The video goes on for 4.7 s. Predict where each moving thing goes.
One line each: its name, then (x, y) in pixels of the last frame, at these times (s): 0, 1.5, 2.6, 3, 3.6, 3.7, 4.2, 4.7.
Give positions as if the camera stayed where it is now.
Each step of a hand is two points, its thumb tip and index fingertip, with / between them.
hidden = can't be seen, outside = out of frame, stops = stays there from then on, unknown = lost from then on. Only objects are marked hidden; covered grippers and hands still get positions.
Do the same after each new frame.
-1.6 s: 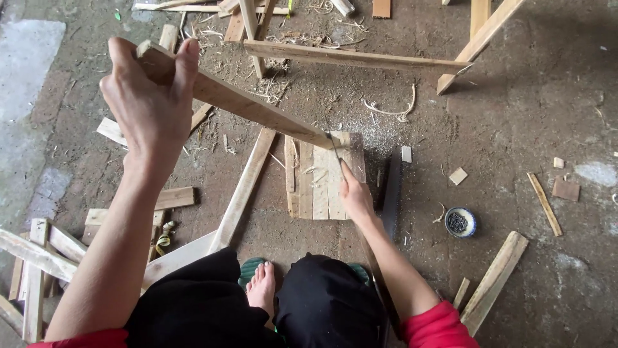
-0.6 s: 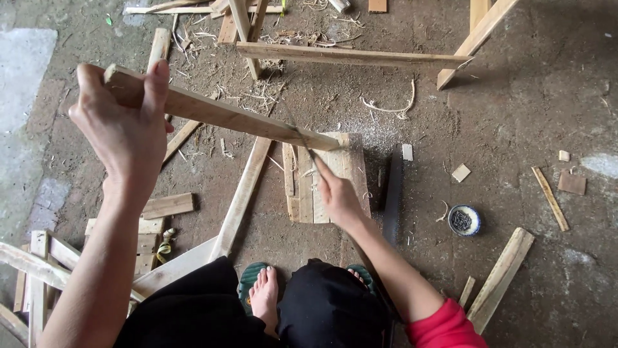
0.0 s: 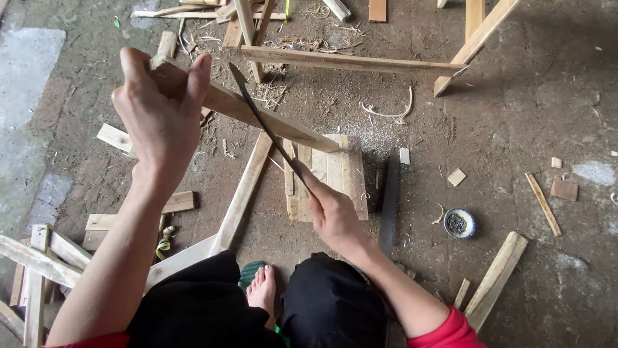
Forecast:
long wooden slat: (246, 111) (224, 127) (224, 140) (224, 144) (227, 144) (227, 145) (231, 147) (234, 146)
hooked machete knife: (270, 133) (316, 154) (307, 150) (323, 152) (292, 157) (280, 160) (311, 157) (295, 160)
left hand: (201, 55)/(165, 73) (141, 98)/(121, 94) (137, 121)/(116, 117) (139, 136)/(120, 124) (147, 135)/(126, 125) (148, 140)/(128, 125) (153, 150)/(131, 115) (167, 153)/(145, 114)
right hand: (305, 191)/(300, 162) (333, 188)/(330, 167) (329, 186)/(326, 165) (342, 182)/(338, 165) (319, 194)/(311, 173) (314, 197)/(307, 178) (331, 192)/(328, 169) (323, 204)/(319, 180)

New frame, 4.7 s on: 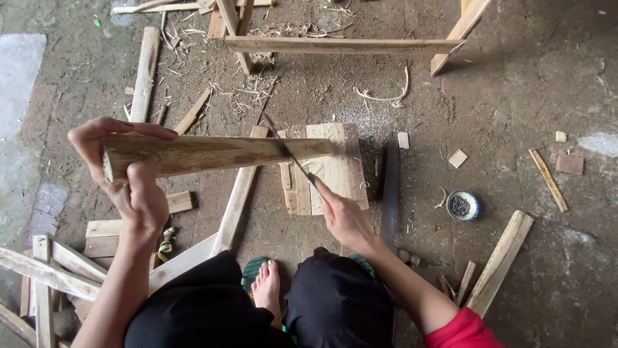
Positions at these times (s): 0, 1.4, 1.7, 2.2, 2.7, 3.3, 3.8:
hooked machete knife: (291, 155) (316, 145) (309, 134) (316, 152) (316, 149) (313, 147) (301, 150)
left hand: (149, 167)/(117, 129) (143, 152)/(119, 116) (149, 146)/(124, 112) (160, 145)/(134, 116) (150, 147)/(122, 114) (129, 143)/(106, 118) (131, 149)/(105, 126)
right hand: (322, 198)/(316, 174) (333, 177)/(329, 153) (330, 179)/(326, 152) (333, 182)/(328, 158) (334, 183)/(331, 162) (331, 175)/(327, 155) (326, 181)/(320, 162)

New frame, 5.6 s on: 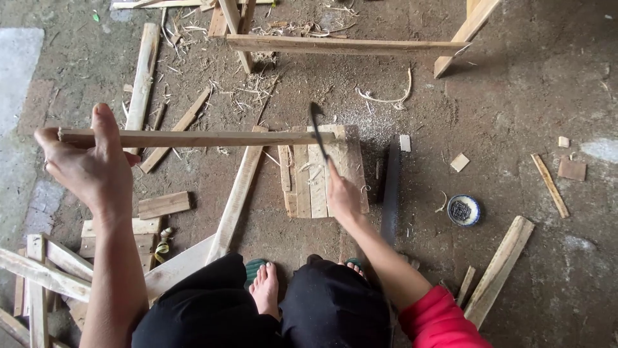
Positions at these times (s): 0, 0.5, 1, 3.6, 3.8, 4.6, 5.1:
long wooden slat: (201, 138) (201, 139) (204, 136) (248, 182) (252, 187) (264, 182) (136, 125)
hooked machete knife: (321, 143) (310, 144) (291, 149) (417, 309) stops
left hand: (102, 103)/(76, 131) (104, 103)/(78, 129) (106, 104)/(83, 124) (196, 162)/(166, 153) (200, 175)/(168, 164) (218, 150)/(184, 110) outside
right hand: (328, 174)/(330, 153) (324, 177)/(322, 154) (321, 183)/(314, 163) unknown

